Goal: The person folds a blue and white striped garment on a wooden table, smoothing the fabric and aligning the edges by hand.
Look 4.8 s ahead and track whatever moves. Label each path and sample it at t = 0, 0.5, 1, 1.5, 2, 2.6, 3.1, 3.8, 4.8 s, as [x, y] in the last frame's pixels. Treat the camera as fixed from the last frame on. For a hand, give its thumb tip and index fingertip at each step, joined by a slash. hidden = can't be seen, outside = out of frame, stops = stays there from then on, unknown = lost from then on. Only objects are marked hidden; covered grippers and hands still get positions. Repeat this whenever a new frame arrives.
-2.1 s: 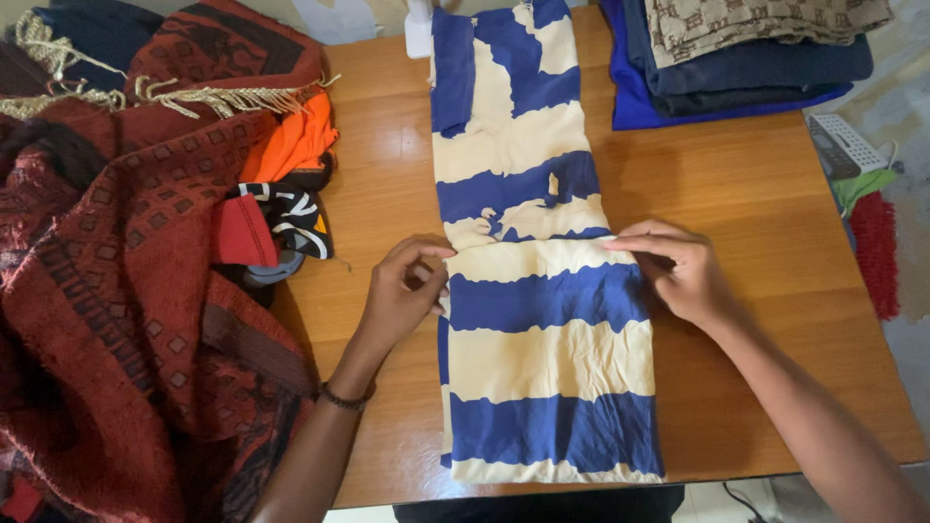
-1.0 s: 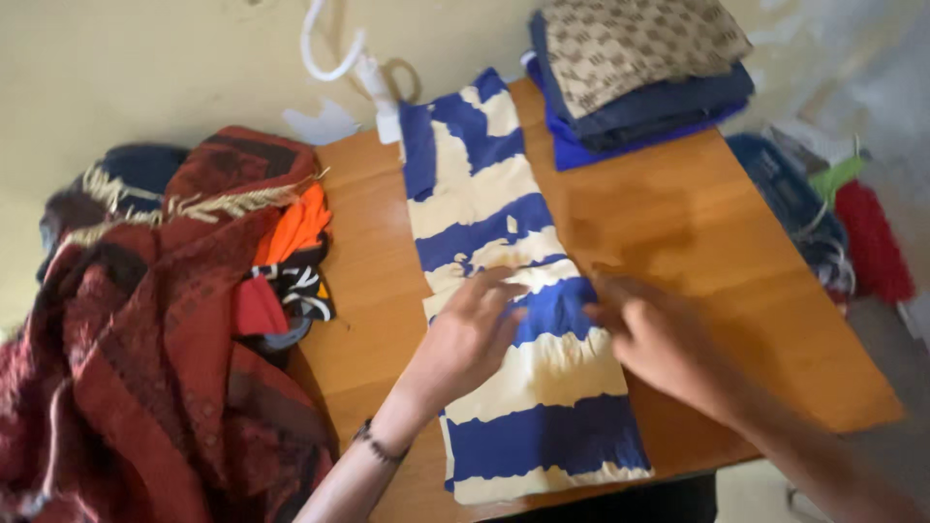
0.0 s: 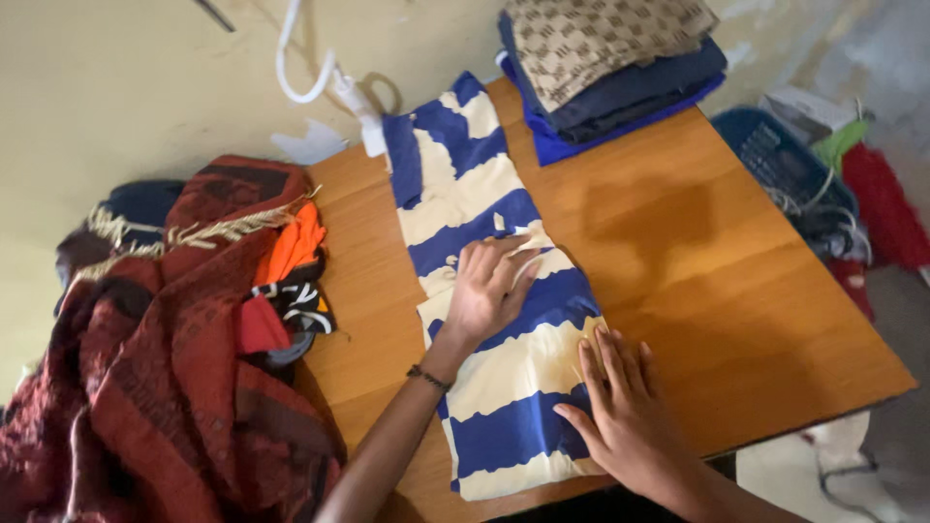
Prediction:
blue and white striped garment: [494, 291] [480, 299] [471, 266] [483, 285] [483, 289] [496, 276] [497, 271] [469, 278] [503, 272]
left hand: [539, 268]/[538, 249] [469, 285]/[463, 276] [460, 273]/[453, 266] [465, 280]/[459, 272] [425, 236]/[424, 234] [424, 183]/[409, 174] [421, 179]/[413, 173] [477, 322]/[444, 274] [435, 163]/[413, 151]
right hand: [560, 407]/[585, 339] [493, 278]/[490, 242] [499, 272]/[496, 242] [499, 276]/[492, 238] [492, 239]/[492, 219] [467, 165]/[473, 146] [468, 162]/[463, 155] [479, 316]/[457, 277] [451, 151]/[459, 122]

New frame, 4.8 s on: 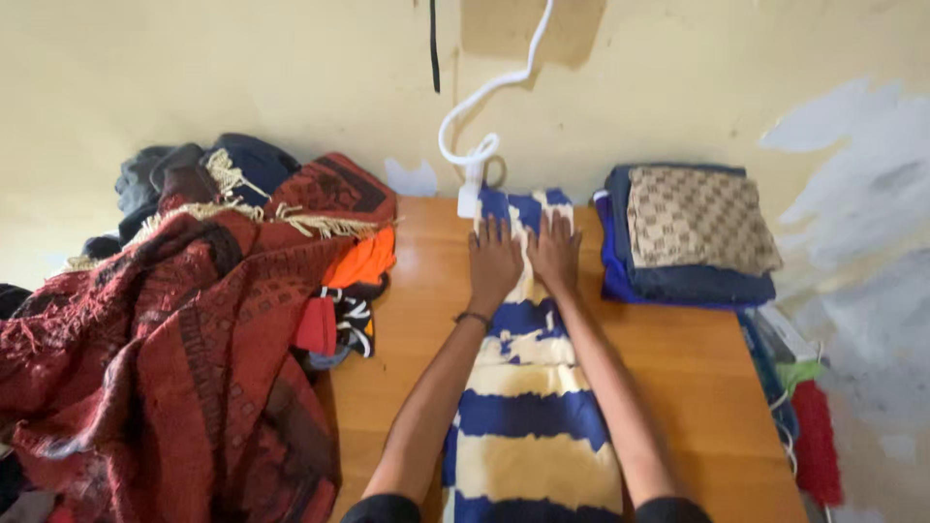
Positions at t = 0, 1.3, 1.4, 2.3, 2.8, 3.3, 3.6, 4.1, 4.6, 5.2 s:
blue and white striped garment: [527, 356] [528, 367] [529, 369] [522, 364] [525, 417] [526, 422] stops
left hand: [518, 237]/[502, 216] [510, 250]/[491, 231] [508, 245]/[490, 233] [489, 214]/[487, 212] [459, 309]/[465, 292] [462, 333]/[481, 326] [455, 344]/[488, 324] [480, 380]/[482, 363] [483, 387]/[481, 364] [471, 380]/[472, 377]
right hand: [529, 230]/[547, 210] [556, 239]/[560, 232] [549, 240]/[568, 225] [551, 216]/[556, 209] [580, 304]/[567, 291] [610, 342]/[575, 329] [595, 334]/[576, 322] [564, 379]/[564, 368] [569, 383]/[562, 375] [571, 389]/[569, 391]

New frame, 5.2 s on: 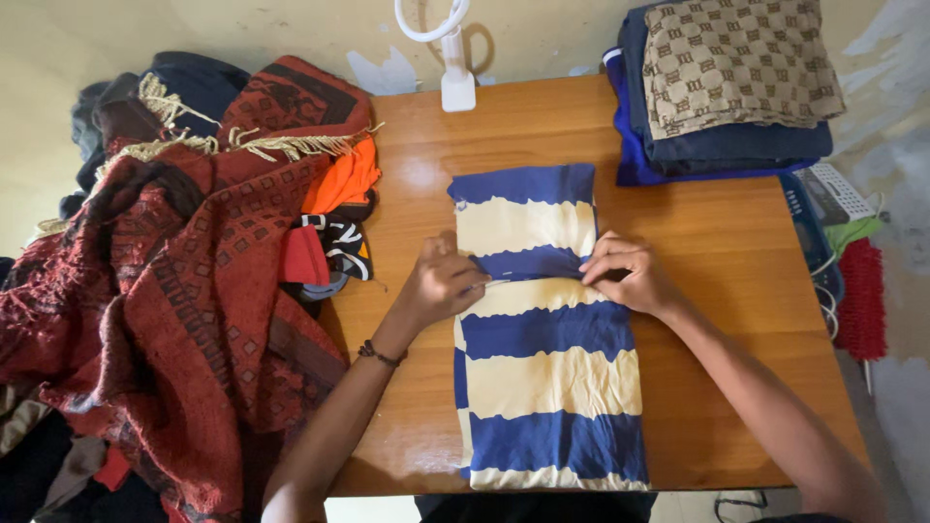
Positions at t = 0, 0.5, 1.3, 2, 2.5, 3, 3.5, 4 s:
blue and white striped garment: [542, 323] [542, 327] [539, 314] [535, 222] [533, 228] [528, 222] [527, 214] [537, 219]
left hand: [481, 285]/[481, 282] [476, 294]/[486, 286] [465, 405]/[480, 389] [452, 212]/[460, 229] [475, 176]/[450, 206] [457, 190]/[445, 192] [465, 239]/[474, 249] [469, 149]/[455, 184]
right hand: [592, 279]/[590, 281] [579, 276]/[573, 264] [659, 396]/[608, 384] [608, 202]/[599, 219] [591, 167]/[595, 174] [595, 177]/[610, 176] [598, 252]/[596, 253] [605, 148]/[614, 174]

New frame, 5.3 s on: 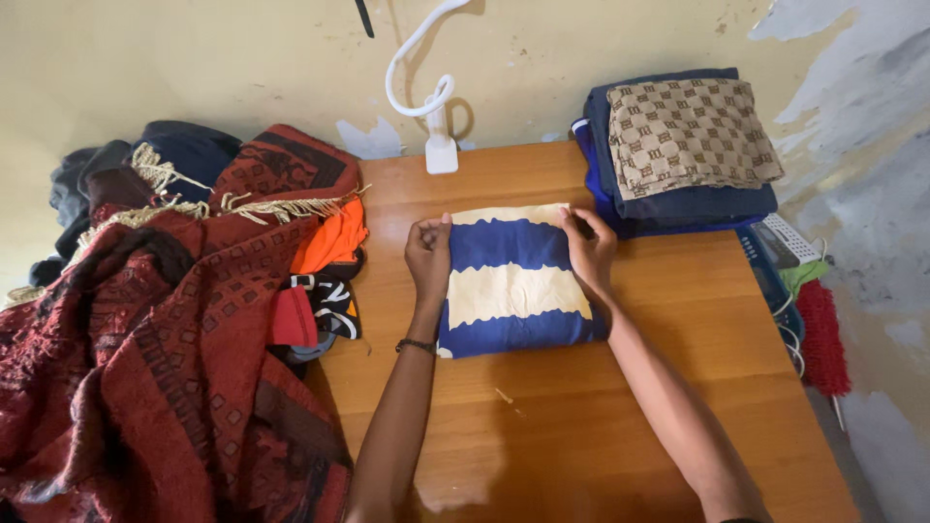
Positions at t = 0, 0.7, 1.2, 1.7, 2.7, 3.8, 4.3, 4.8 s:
blue and white striped garment: [513, 282] [514, 282] [511, 282] [512, 281] [520, 283] [491, 355] stops
left hand: [445, 220]/[443, 228] [448, 221]/[439, 222] [450, 222]/[444, 224] [447, 220]/[441, 221] [455, 224]/[435, 204] [454, 288]/[457, 278] [422, 292]/[418, 279] [421, 303]/[418, 294]
right hand: [564, 213]/[565, 211] [560, 214]/[563, 214] [560, 214]/[561, 217] [563, 213]/[563, 214] [594, 210]/[611, 176] [540, 279]/[538, 257] [538, 269]/[539, 266] [551, 261]/[553, 271]

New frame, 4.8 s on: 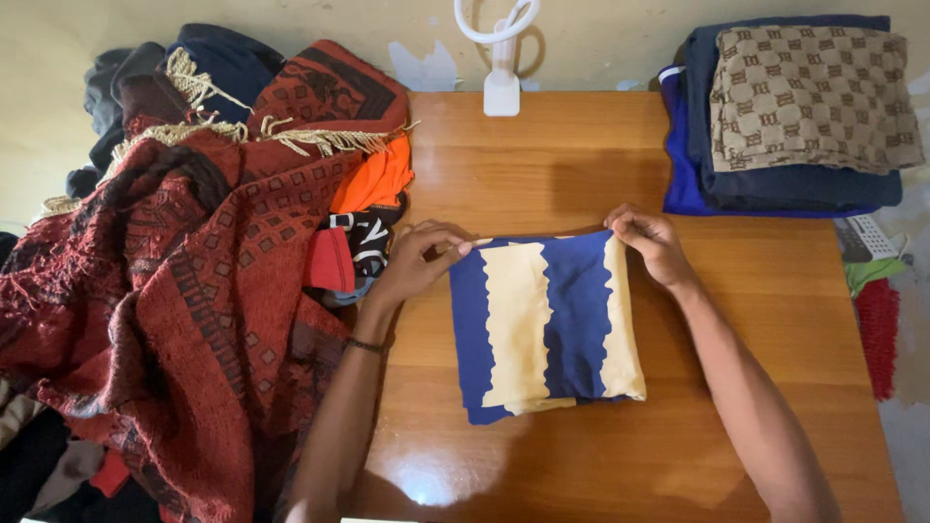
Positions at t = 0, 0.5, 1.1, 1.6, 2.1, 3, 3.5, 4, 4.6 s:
blue and white striped garment: [545, 323] [546, 322] [557, 320] [579, 326] [630, 334] [625, 332] [624, 330] [616, 325] [609, 329]
left hand: [472, 257]/[468, 248] [464, 244]/[465, 254] [476, 244]/[461, 204] [485, 244]/[490, 232] [548, 464]/[576, 417] [676, 246]/[667, 236] [663, 226]/[650, 223] [659, 221]/[647, 217] [663, 229]/[647, 225]
right hand: [617, 226]/[617, 238] [612, 225]/[611, 237] [616, 213]/[614, 230] [554, 415]/[537, 386] [724, 290]/[710, 276] [708, 319]/[710, 313] [724, 317]/[717, 308] [697, 323]/[695, 321] [694, 324]/[706, 331]

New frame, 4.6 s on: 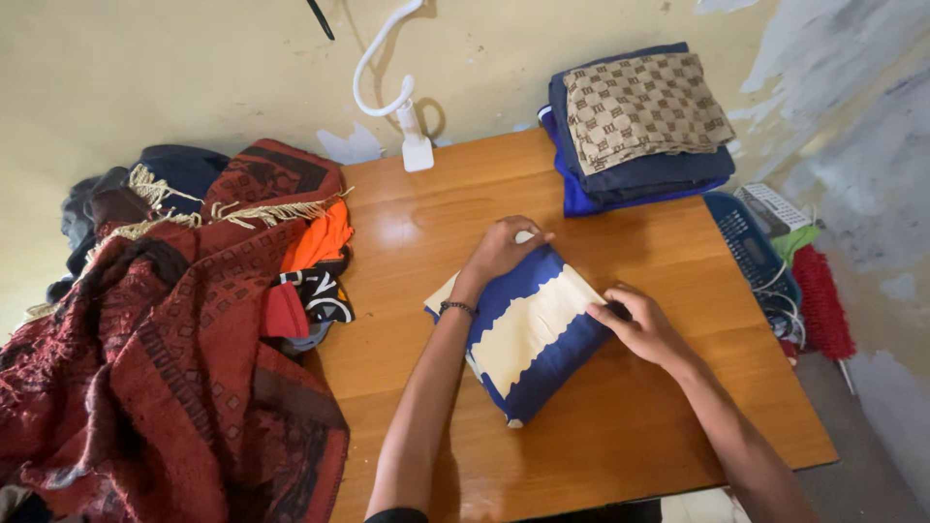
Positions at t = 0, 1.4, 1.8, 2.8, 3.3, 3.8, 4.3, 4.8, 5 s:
blue and white striped garment: [523, 327] [465, 310] [463, 255] stops
left hand: [550, 237]/[540, 237] [499, 374]/[484, 321] [491, 306]/[467, 265] [413, 302]/[411, 292] [429, 332]/[407, 296] [423, 324]/[407, 294] [423, 319]/[407, 293] [422, 317]/[407, 289] [423, 316]/[403, 280]
right hand: [590, 307]/[607, 313] [538, 350]/[559, 348] [534, 287]/[542, 282] [536, 305]/[546, 302] [529, 312]/[539, 301] [534, 316]/[540, 308] [532, 316]/[540, 311] [533, 307]/[539, 298] [533, 304]/[540, 295]

